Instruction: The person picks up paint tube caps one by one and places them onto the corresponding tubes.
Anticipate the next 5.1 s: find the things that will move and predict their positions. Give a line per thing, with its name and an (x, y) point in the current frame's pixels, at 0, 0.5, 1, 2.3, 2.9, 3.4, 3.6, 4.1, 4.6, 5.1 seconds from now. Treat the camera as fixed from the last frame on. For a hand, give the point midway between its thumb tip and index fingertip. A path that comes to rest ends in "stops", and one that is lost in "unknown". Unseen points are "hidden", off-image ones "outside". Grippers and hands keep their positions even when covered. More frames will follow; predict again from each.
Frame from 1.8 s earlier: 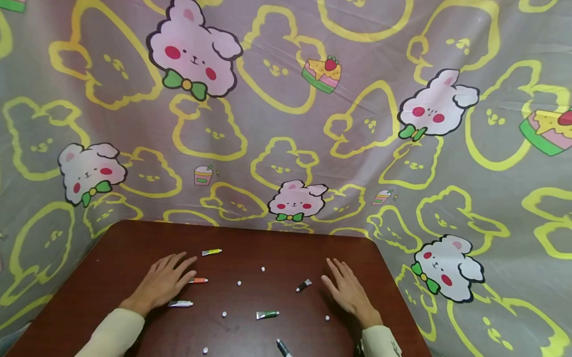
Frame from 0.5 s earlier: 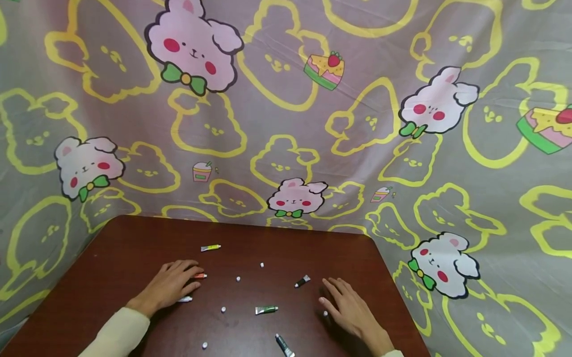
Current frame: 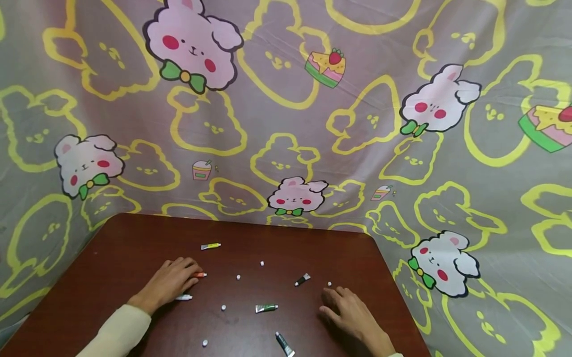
orange paint tube: (200, 275) (200, 275) (200, 276) (215, 277) (221, 280) (224, 283) (226, 285) (231, 290) (235, 291) (239, 295)
small white cap: (325, 311) (325, 311) (325, 311) (316, 303) (308, 301) (302, 300) (297, 301) (289, 301) (282, 300) (274, 301)
left hand: (199, 277) (198, 277) (197, 277) (213, 279) (218, 281) (222, 284) (224, 286) (230, 291) (233, 294) (237, 298)
right hand: (322, 302) (325, 312) (326, 313) (317, 306) (306, 303) (301, 303) (296, 303) (288, 304) (280, 304) (272, 304)

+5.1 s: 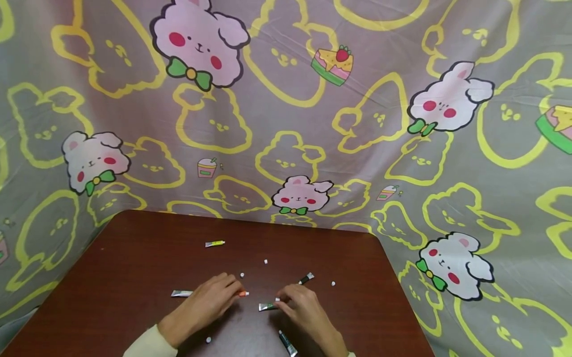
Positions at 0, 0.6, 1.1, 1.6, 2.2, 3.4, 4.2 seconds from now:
orange paint tube: (242, 294) (246, 299) (249, 304) (249, 305) (250, 307) stops
small white cap: (277, 299) (267, 303) (260, 306) stops
left hand: (240, 296) (244, 301) (247, 307) (249, 308) stops
right hand: (275, 303) (266, 307) (260, 308) stops

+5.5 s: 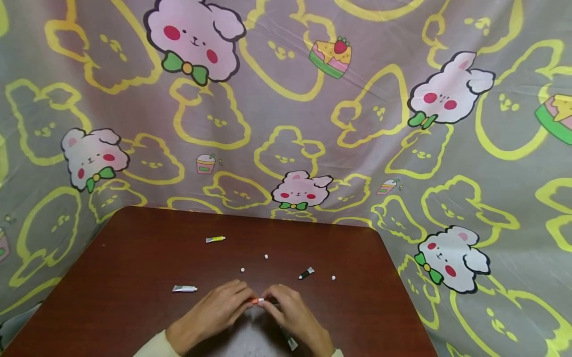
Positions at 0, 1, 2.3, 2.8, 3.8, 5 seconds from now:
orange paint tube: (254, 301) (255, 315) (255, 340) (254, 337) stops
small white cap: (261, 300) (262, 314) (262, 339) stops
dark blue paint tube: (290, 341) (290, 341) (290, 339) (286, 333) (283, 321) (275, 320)
left hand: (255, 305) (255, 319) (256, 341) (249, 333) (222, 320) (226, 315)
right hand: (259, 305) (269, 302) (283, 326) (284, 334) (282, 326) (274, 324)

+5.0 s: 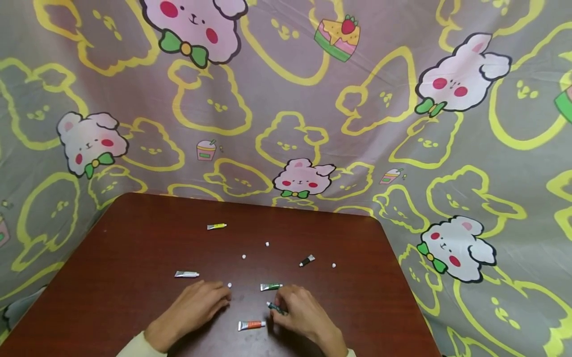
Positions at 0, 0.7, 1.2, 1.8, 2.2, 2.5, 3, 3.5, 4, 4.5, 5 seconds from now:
dark blue paint tube: (277, 308) (268, 306) (263, 307) (261, 305) stops
left hand: (228, 303) (246, 302) (255, 305) stops
right hand: (275, 312) (268, 309) (263, 310) (259, 308) stops

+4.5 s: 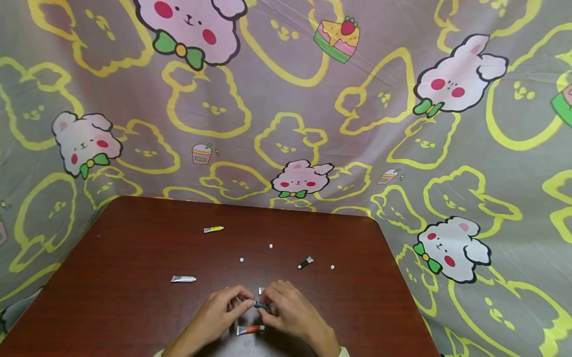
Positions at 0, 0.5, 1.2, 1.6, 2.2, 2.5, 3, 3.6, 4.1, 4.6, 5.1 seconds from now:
dark blue paint tube: (263, 305) (262, 307) (261, 306) (263, 307) (267, 308) (271, 308) (284, 309) (288, 307) (292, 307) stops
small white cap: (254, 302) (253, 304) (253, 304) (255, 306) (258, 306) (262, 306) (275, 307) (280, 306) (284, 307) stops
left hand: (254, 303) (255, 306) (254, 306) (255, 308) (253, 305) (250, 304) (237, 296) (228, 291) (217, 284) (205, 280) (200, 277)
right hand: (261, 309) (261, 309) (261, 309) (262, 311) (266, 312) (271, 313) (283, 312) (289, 311) (291, 310) (292, 312) (298, 302)

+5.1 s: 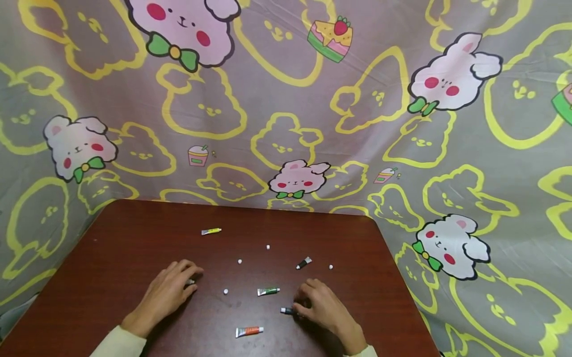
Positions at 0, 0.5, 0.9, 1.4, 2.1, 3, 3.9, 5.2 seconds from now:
white paint tube: (190, 282) (190, 282) (191, 281) (189, 282) (189, 281) (204, 279) (216, 280) (222, 282)
small white cap: (331, 267) (331, 267) (331, 267) hidden hidden (322, 269) (313, 273) (305, 274)
left hand: (198, 280) (195, 281) (193, 282) (189, 283) (187, 283) (202, 280) (213, 281) (221, 283)
right hand: (297, 303) (323, 274) (325, 266) (323, 262) (327, 266) (320, 269) (311, 274) (304, 276)

